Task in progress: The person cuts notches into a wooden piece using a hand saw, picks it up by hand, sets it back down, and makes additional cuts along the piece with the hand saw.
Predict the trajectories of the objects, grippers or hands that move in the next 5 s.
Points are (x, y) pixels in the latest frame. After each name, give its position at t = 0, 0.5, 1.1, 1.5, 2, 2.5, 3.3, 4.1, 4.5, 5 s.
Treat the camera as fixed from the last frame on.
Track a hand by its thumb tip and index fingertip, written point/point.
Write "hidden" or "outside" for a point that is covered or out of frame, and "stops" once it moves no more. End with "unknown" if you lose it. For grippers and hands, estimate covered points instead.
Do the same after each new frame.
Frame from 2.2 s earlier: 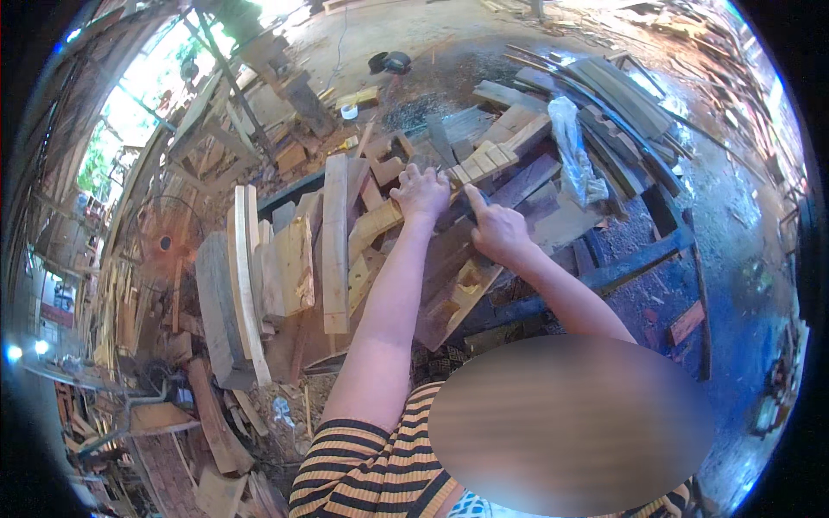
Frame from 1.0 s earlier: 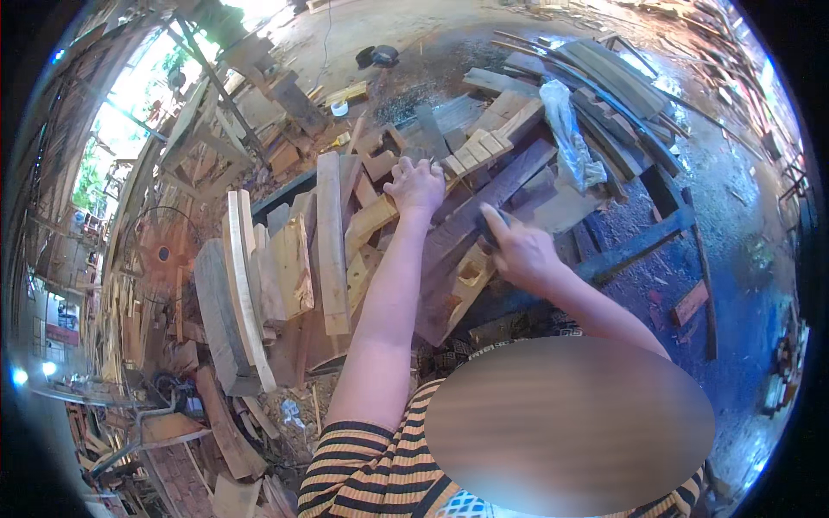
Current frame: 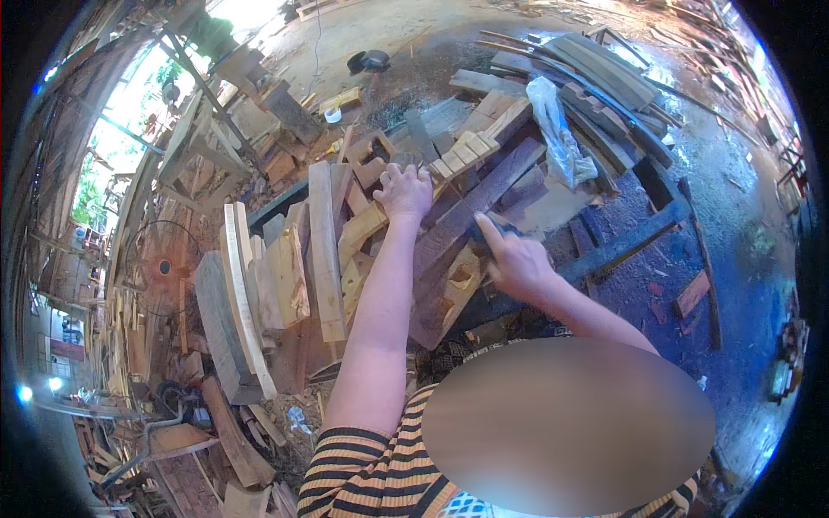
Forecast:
hand saw with dark blue handle: (468, 206) (443, 175) (443, 176) (479, 223) (459, 197) (444, 176) (446, 182) (476, 216) (444, 174) (453, 190)
right hand: (496, 261)/(486, 213) (466, 221)/(458, 180) (468, 225)/(461, 181) (507, 276)/(498, 227) (486, 247)/(476, 201) (469, 218)/(460, 179) (476, 230)/(467, 189) (506, 266)/(495, 219) (463, 220)/(455, 181) (478, 243)/(471, 197)

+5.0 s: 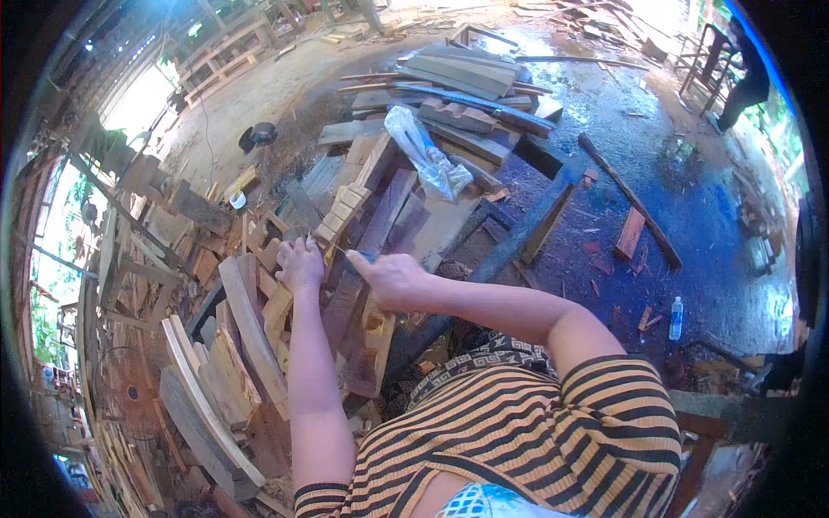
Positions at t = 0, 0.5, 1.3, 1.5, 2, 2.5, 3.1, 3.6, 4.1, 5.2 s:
hand saw with dark blue handle: (339, 249) (369, 272) (351, 252) (328, 235) (352, 252) (375, 264) (364, 257) (337, 245) (339, 244) (357, 256)
right hand: (380, 288)/(359, 249) (410, 311)/(386, 268) (387, 289)/(365, 250) (361, 270)/(341, 237) (389, 283)/(363, 245) (423, 303)/(393, 263) (403, 290)/(376, 249) (378, 279)/(356, 240) (380, 277)/(357, 239) (403, 297)/(377, 255)

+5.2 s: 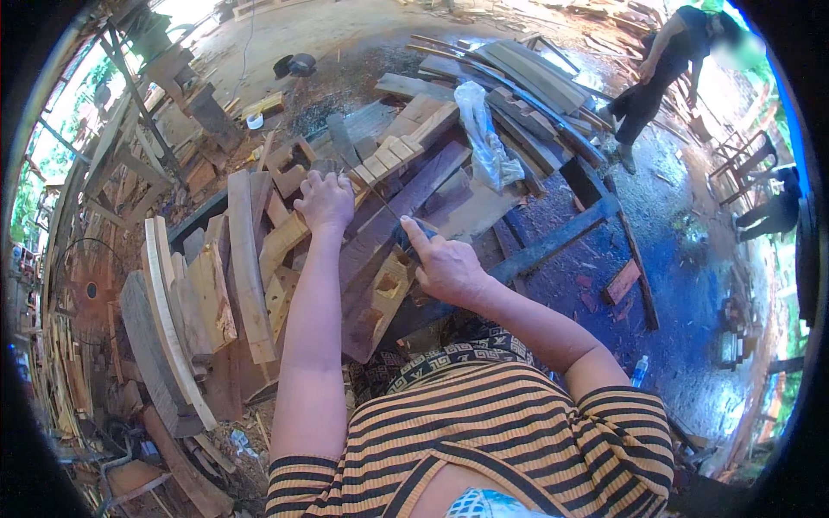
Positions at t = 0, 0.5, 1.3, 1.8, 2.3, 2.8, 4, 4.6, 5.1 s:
right hand: (424, 268)/(413, 217) (419, 261)/(409, 211) (430, 263)/(418, 214) (423, 254)/(411, 205) (439, 270)/(426, 221) (428, 259)/(413, 213) (439, 270)/(424, 219) (435, 260)/(420, 212) (415, 249)/(404, 200)

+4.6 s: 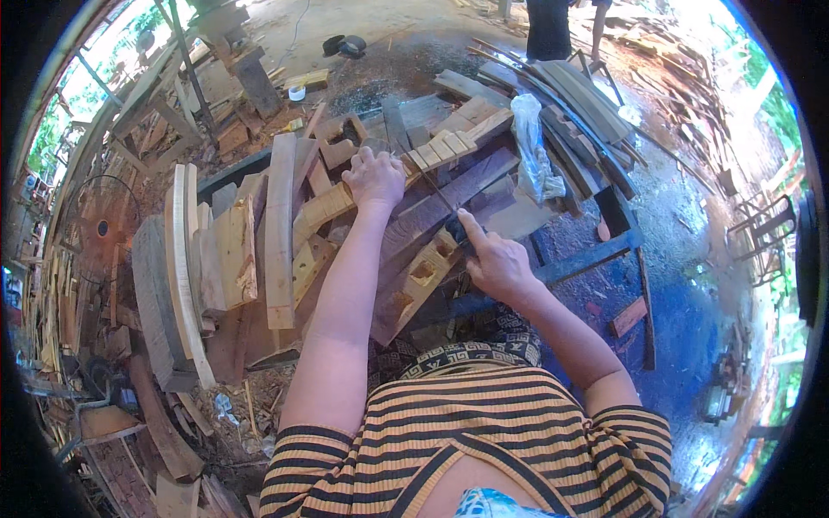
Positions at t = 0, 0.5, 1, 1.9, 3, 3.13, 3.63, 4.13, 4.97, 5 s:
hand saw with dark blue handle: (448, 205) (433, 188) (441, 195) (430, 192) (425, 175) (422, 180) (424, 174) (443, 197) (436, 188) (439, 199)
right hand: (472, 257)/(466, 207) (454, 242)/(452, 193) (461, 248)/(457, 199) (458, 244)/(451, 198) (446, 227)/(440, 179) (444, 229)/(438, 180) (447, 225)/(442, 178) (469, 250)/(460, 200) (462, 242)/(455, 193) (469, 254)/(461, 204)

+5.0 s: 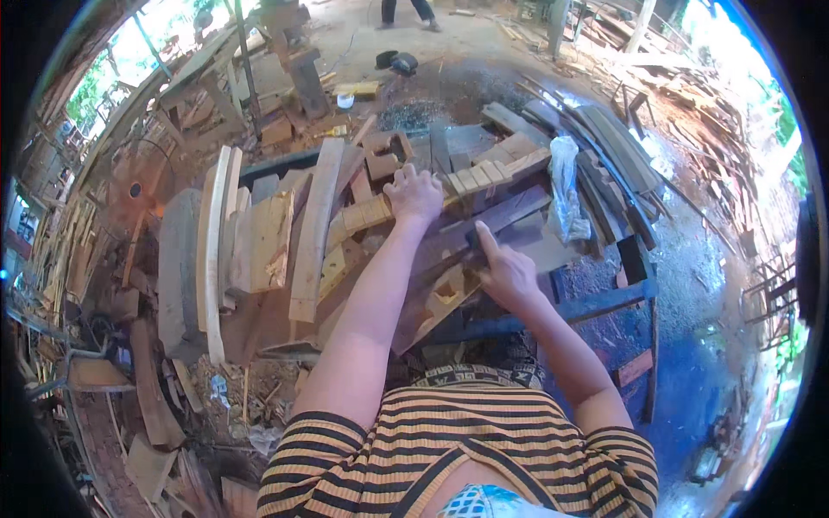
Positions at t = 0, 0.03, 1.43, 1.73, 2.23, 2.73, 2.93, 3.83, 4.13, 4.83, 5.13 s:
hand saw with dark blue handle: (469, 216) (470, 228) (456, 193) (459, 205) (471, 225) (459, 202) (456, 196) (538, 228) stops
left hand: (433, 184)/(423, 183) (432, 184)/(422, 183) (437, 185)/(429, 185) (435, 184)/(427, 184) (433, 183)/(423, 183) (433, 184)/(423, 183) (432, 183)/(423, 184) (450, 189)/(421, 183) (441, 187)/(419, 183) (431, 183)/(416, 184) (431, 183)/(416, 184)
right hand: (486, 271)/(486, 224) (490, 283)/(490, 235) (472, 241)/(472, 197) (476, 257)/(478, 211) (488, 280)/(489, 229) (472, 252)/(481, 208) (475, 246)/(479, 202) (518, 272)/(544, 242) stops

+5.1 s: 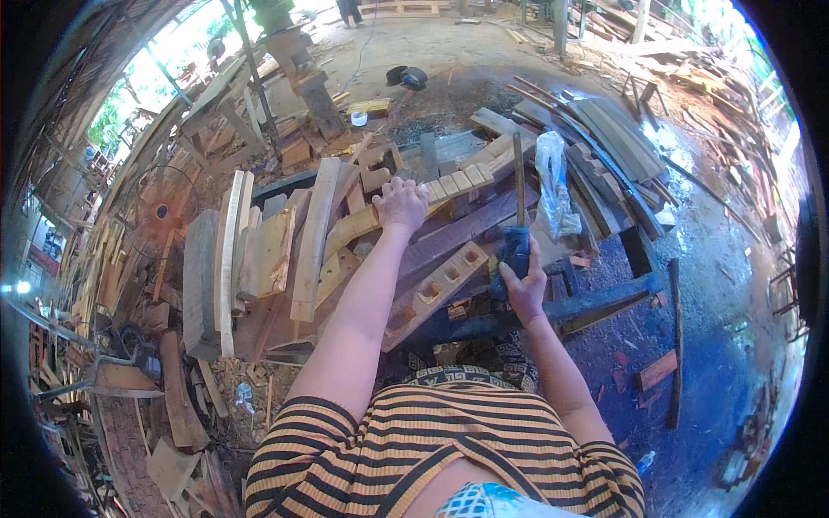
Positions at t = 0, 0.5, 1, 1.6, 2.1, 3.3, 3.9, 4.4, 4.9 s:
hand saw with dark blue handle: (521, 219) (522, 219) (518, 221) (467, 208) (458, 225) (443, 200) (461, 231) (463, 239) (441, 200)
right hand: (504, 264)/(532, 233) (505, 266)/(532, 234) (511, 270)/(531, 236) (485, 260)/(486, 215) (481, 276)/(480, 228) (468, 247)/(462, 204) (484, 281)/(480, 234) (486, 292)/(483, 243) (463, 244)/(461, 206)

